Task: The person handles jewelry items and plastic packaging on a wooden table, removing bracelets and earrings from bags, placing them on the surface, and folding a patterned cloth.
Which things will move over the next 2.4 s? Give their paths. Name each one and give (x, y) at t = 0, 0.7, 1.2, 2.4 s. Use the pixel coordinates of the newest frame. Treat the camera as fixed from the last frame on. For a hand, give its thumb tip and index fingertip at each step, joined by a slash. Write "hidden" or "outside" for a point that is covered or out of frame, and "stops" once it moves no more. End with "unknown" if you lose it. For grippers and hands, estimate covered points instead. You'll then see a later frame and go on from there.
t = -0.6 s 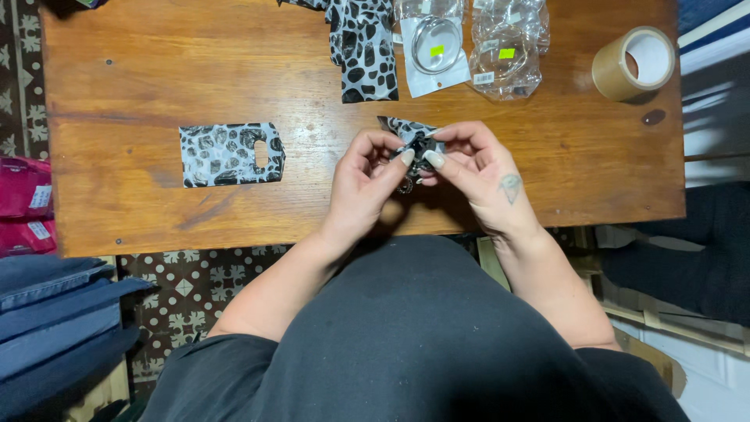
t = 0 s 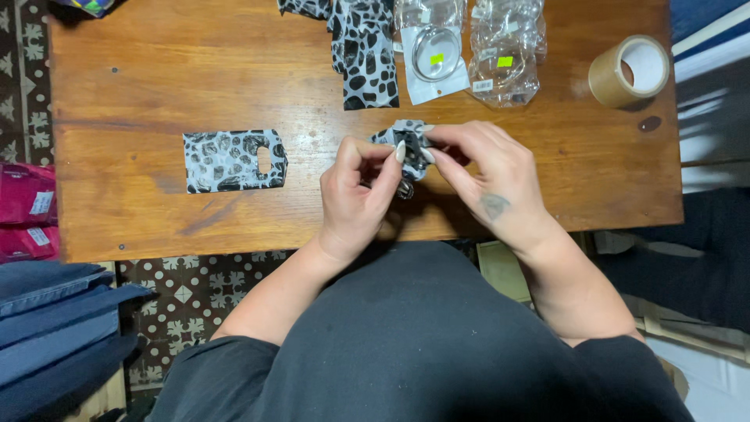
black-and-white spotted plastic bag: (409, 143) (399, 135) (410, 160) (299, 56)
left hand: (399, 151)/(391, 147) (390, 152)/(382, 147) (413, 205)/(354, 135) (283, 45)/(281, 64)
right hand: (430, 146)/(425, 129) (428, 131)/(416, 117) (440, 125)/(434, 101) (474, 79)/(447, 69)

